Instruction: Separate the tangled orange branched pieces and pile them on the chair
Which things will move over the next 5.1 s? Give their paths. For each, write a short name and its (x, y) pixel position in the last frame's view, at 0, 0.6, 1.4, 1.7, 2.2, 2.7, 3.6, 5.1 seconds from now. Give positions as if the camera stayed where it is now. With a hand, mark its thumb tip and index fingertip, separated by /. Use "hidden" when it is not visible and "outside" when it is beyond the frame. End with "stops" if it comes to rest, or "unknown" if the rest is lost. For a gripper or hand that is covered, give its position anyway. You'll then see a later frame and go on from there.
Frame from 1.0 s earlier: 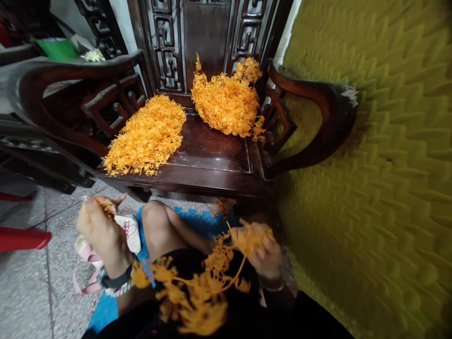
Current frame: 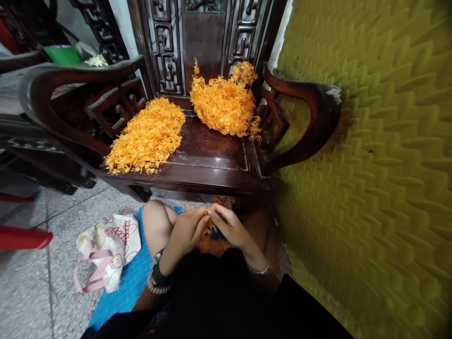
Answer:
orange branched sprig: (210, 235) (208, 238) (209, 248) (207, 242) (216, 218) (217, 216) (256, 224) (225, 249)
small bunch of orange tufts: hidden hidden (194, 225) (189, 212) (166, 153) hidden hidden hidden
small bunch of orange tufts: hidden hidden hidden hidden hidden hidden (108, 235) (101, 193)
left hand: (207, 215)/(208, 224) (215, 224)/(212, 230) (188, 203)/(186, 228) (186, 199)/(191, 215) (180, 155)/(177, 151) (181, 152)/(173, 136) (122, 218)/(145, 226) (95, 202)/(108, 212)
right hand: (208, 211)/(208, 221) (211, 216)/(214, 222) (217, 203)/(221, 221) (240, 189)/(236, 209) (227, 197)/(219, 190) (227, 193)/(223, 181) (290, 201)/(282, 199) (216, 234)/(214, 247)

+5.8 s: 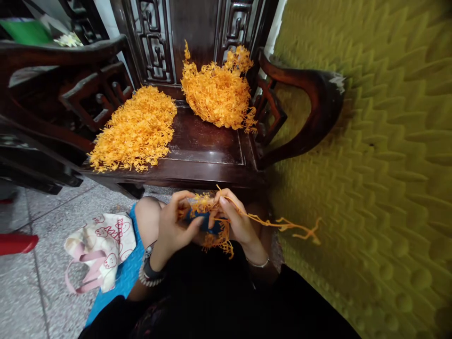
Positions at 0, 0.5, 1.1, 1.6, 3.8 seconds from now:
orange branched sprig: (220, 221) (215, 228) (213, 225) (223, 242) (219, 254)
small bunch of orange tufts: (117, 193) (137, 191) (114, 196) (89, 202) (185, 216)
left hand: (199, 212)/(194, 197) (143, 186)/(147, 197) (195, 208)/(199, 206) (58, 203)/(85, 210) (195, 229)/(188, 224)
right hand: (220, 197)/(217, 202) (216, 200)/(224, 204) (204, 204)/(210, 205) (198, 223)/(199, 223) (184, 271)/(200, 251)

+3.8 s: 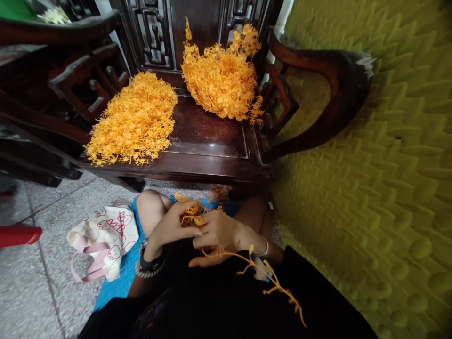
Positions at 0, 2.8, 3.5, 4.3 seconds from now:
orange branched sprig: (225, 250) (216, 219) (207, 216) (246, 243)
small bunch of orange tufts: (189, 213) hidden hidden (94, 198)
left hand: (200, 226)/(191, 220) (200, 190)/(207, 191) (175, 192)/(186, 187) (92, 193)/(105, 175)
right hand: (189, 267)/(205, 247) (226, 224)/(226, 191) (196, 214)/(190, 222) (237, 235)/(231, 247)

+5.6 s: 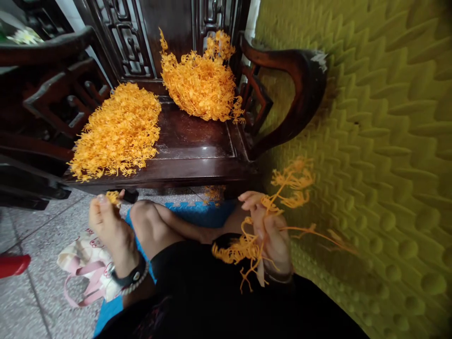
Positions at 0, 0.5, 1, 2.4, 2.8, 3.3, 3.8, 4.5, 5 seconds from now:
orange branched sprig: (263, 226) (227, 220) (237, 228) (216, 221) (225, 232) (205, 231) (202, 239) (206, 220) (215, 239)
small bunch of orange tufts: (112, 198) (187, 201) (92, 209) (173, 197) (72, 194) (171, 199) (161, 196) (151, 186) (69, 179)
left hand: (114, 198)/(123, 207) (186, 198)/(194, 191) (81, 199)/(101, 196) (165, 189)/(181, 204) (56, 186)/(87, 189) (186, 195)/(179, 207) (162, 194)/(165, 203) (150, 183)/(160, 187) (73, 159)/(95, 173)
right hand: (259, 211)/(246, 231) (220, 208)/(222, 234) (232, 218)/(245, 243) (213, 222)/(226, 239) (212, 237)/(226, 252) (193, 216)/(205, 228) (195, 219)/(203, 232) (201, 197)/(201, 207) (201, 216)/(210, 230)

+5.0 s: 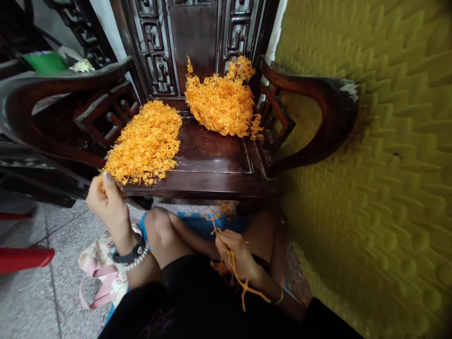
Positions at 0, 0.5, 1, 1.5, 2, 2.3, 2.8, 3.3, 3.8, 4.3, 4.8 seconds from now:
orange branched sprig: (230, 262) (235, 227) (240, 210) (228, 220) (223, 228) (217, 238) (227, 257) (265, 217) (256, 250) (279, 235) (273, 227)
small bunch of orange tufts: hidden hidden hidden hidden hidden hidden hidden (191, 211) (186, 210) (177, 204) (175, 160)
left hand: (109, 172)/(123, 184) (155, 118)/(155, 111) (201, 172)/(207, 168) (206, 209)/(208, 218) (201, 214)/(200, 210) (176, 210)/(187, 219) unknown
right hand: (216, 235)/(224, 251) (232, 200)/(233, 220) (244, 184)/(236, 194) (231, 193)/(217, 200) (219, 209)/(209, 206) (221, 212)/(225, 224) (259, 230)/(254, 252) (304, 199)/(297, 216) (260, 212)/(266, 232) (294, 202)/(294, 220) (280, 195)/(283, 212)

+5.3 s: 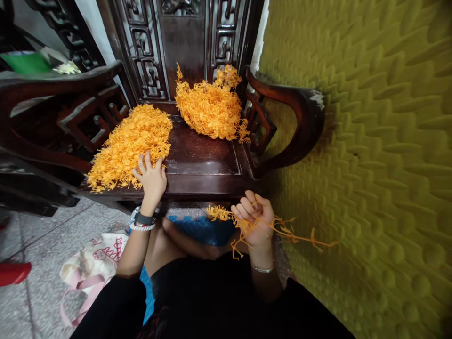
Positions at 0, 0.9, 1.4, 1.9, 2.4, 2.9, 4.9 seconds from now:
orange branched sprig: (251, 224) (244, 226) (247, 238) (253, 252) (264, 257) (309, 255) hidden
small orange tuft: hidden hidden hidden hidden hidden (136, 250) (94, 214)
left hand: (165, 167)/(163, 158) (224, 220)/(222, 224) (202, 251)/(206, 260) unknown
right hand: (254, 194)/(258, 208) (242, 196)/(247, 209) (236, 206)/(246, 216) (239, 224)/(254, 234) (256, 230)/(270, 241) (300, 206)/(310, 226) unknown

